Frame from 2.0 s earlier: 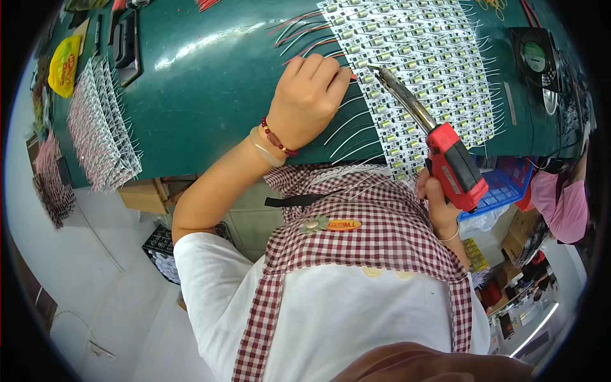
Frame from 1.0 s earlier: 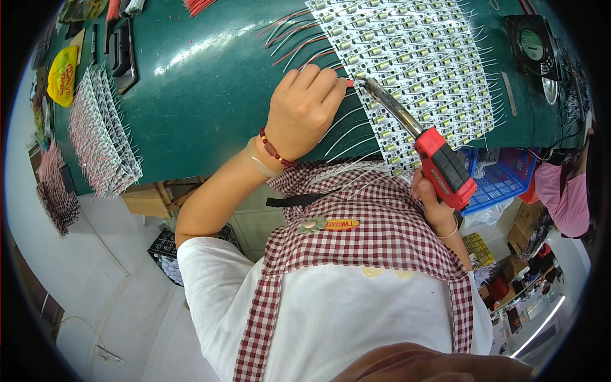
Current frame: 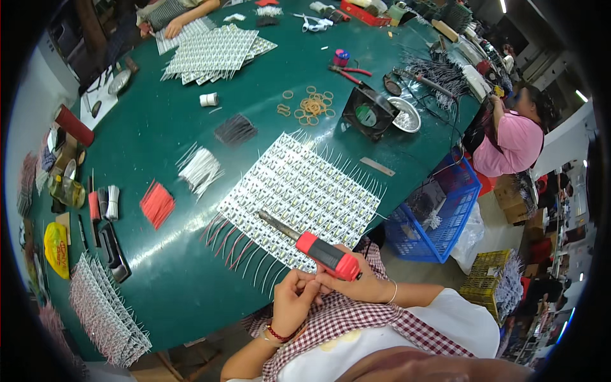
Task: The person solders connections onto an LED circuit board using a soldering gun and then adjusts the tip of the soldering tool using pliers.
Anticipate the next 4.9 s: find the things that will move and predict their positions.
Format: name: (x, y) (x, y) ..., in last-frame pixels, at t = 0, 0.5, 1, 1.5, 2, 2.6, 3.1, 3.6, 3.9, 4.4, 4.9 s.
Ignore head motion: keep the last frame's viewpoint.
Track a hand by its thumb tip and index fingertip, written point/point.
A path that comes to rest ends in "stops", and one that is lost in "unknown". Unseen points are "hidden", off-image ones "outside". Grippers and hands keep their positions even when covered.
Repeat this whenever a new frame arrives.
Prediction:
red soldering gun: (316, 249) (313, 260) (312, 260) (352, 225) (345, 245) (353, 244) (365, 249) (359, 258) (367, 255) (367, 256) (378, 258)
small bunch of red wires: hidden hidden hidden (261, 247) (268, 246) (269, 245) (274, 250) (276, 250) (276, 251) (276, 250) (283, 255)
left hand: (317, 281)/(317, 282) (321, 280)/(321, 279) (317, 279)/(316, 277) (255, 254)/(257, 247) (262, 255)/(265, 244) (263, 253)/(267, 245) (270, 258)/(271, 252) (274, 258)/(273, 251) (272, 258)/(273, 251) (273, 258)/(273, 250) (277, 264)/(279, 255)
right hand: (318, 280)/(317, 258) (332, 285)/(323, 257) (326, 285)/(320, 258) (352, 258)/(350, 254) (346, 274)/(346, 266) (349, 274)/(350, 266) (358, 278)/(357, 272) (356, 281)/(354, 271) (362, 284)/(358, 273) (361, 283)/(358, 275) (369, 285)/(367, 277)

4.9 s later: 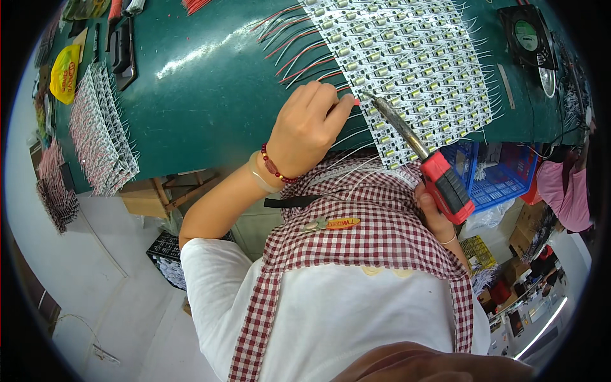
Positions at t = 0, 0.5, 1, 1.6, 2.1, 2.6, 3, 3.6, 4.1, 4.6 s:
red soldering gun: (440, 175) (429, 175) (432, 178) (439, 178) (438, 188) (440, 189) (442, 191) (437, 200) stops
small bunch of red wires: (355, 102) (356, 106) (356, 105) (356, 105) (363, 118) (363, 117) (362, 117) (367, 131) stops
left hand: (340, 109)/(351, 99) (341, 113)/(351, 104) (343, 112)/(351, 106) (345, 111)/(351, 106) (349, 127)/(359, 118) (352, 125)/(359, 117) (351, 123)/(360, 117) (353, 137)/(365, 131) stops
right hand: (414, 194)/(416, 185) (410, 192)/(414, 182) (409, 196)/(414, 185) (411, 201)/(415, 189) (413, 210)/(415, 199) (414, 210)/(416, 201) (416, 213)/(417, 204) stops

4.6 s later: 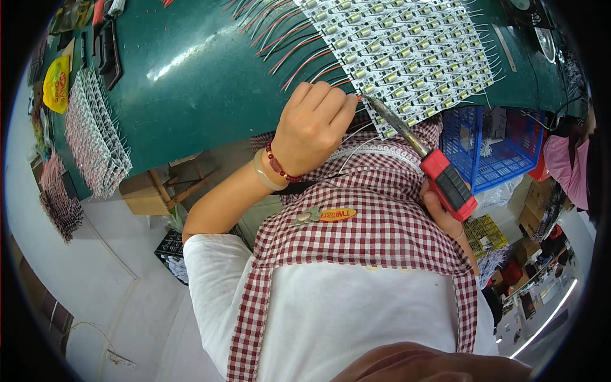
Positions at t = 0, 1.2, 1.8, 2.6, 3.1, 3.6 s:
red soldering gun: (440, 172) (447, 180) (445, 182) (448, 184) (447, 190) (449, 193)
small bunch of red wires: (358, 98) (366, 111) (365, 111) (367, 113) hidden hidden
left hand: (343, 108)/(355, 99) (345, 121)/(362, 111) (348, 118)/(362, 111) (348, 118)/(362, 112) (355, 133)/(368, 123) (353, 132)/(368, 125)
right hand: (420, 193)/(423, 183) (425, 203)/(427, 194) (423, 198)/(426, 191) (425, 203)/(427, 197) (425, 208)/(429, 202) (427, 208)/(429, 202)

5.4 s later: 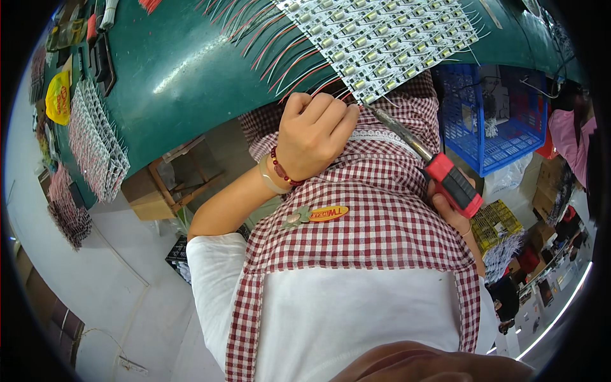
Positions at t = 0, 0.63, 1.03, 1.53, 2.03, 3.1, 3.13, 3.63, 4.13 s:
red soldering gun: (445, 173) (450, 176) (460, 170) (511, 106) (519, 72) outside outside stops
white LED circuit board panel: (377, 11) (377, 11) (377, 11) (377, 11) (377, 11) outside stops
left hand: (342, 117)/(354, 109) (341, 116)/(353, 107) (339, 118)/(349, 110) (206, 105)/(198, 111) outside outside outside outside outside
right hand: (426, 194)/(432, 185) (431, 199)/(433, 189) (438, 196)/(436, 187) (507, 131)/(483, 99) (517, 94)/(491, 66) (464, 8)/outside stops

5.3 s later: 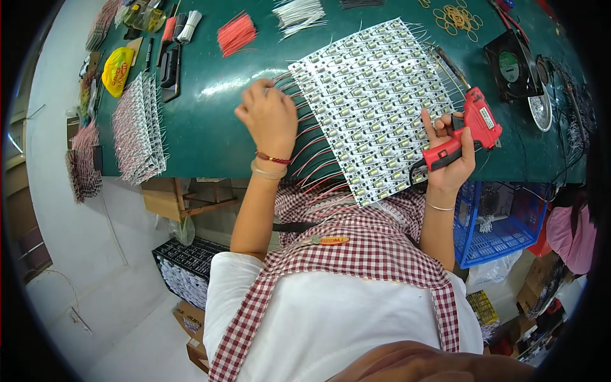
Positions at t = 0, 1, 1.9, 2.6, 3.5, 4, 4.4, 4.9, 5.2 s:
red soldering gun: (480, 115) (478, 114) (475, 113) hidden (472, 111) stops
white LED circuit board panel: (374, 105) (371, 108) (364, 108) (362, 107) (363, 108) (362, 105) stops
left hand: (288, 96)/(282, 97) (335, 107)/(329, 102) (335, 106)/(330, 105) (338, 121)/(331, 118) (314, 147)/(309, 148) (359, 142)/(355, 139) (314, 147)/(312, 148) (365, 152)/(358, 149) (334, 159)/(330, 160)

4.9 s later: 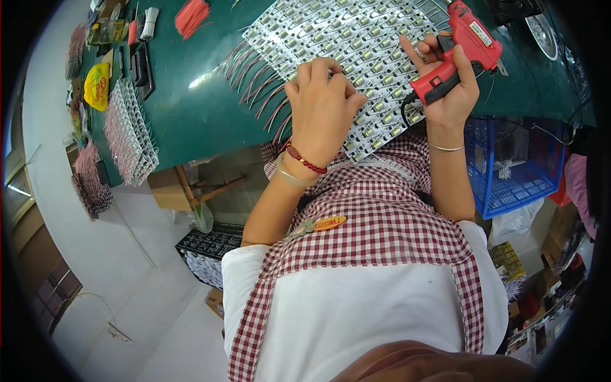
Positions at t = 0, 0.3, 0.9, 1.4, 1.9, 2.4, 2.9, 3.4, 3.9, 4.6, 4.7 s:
red soldering gun: (471, 33) (470, 33) (469, 31) (470, 33) (470, 36) (470, 40) (471, 38) (472, 40) (470, 31) (477, 44) (477, 47)
left hand: (358, 99)/(348, 96) (322, 113)/(317, 115) (366, 106)/(358, 102) (326, 130)/(321, 131) (377, 122)/(370, 112) (348, 126)/(347, 125) (361, 132)/(361, 128) (340, 149)/(334, 152) (364, 157)/(363, 159) (384, 151)/(386, 111) (379, 152)/(382, 111)

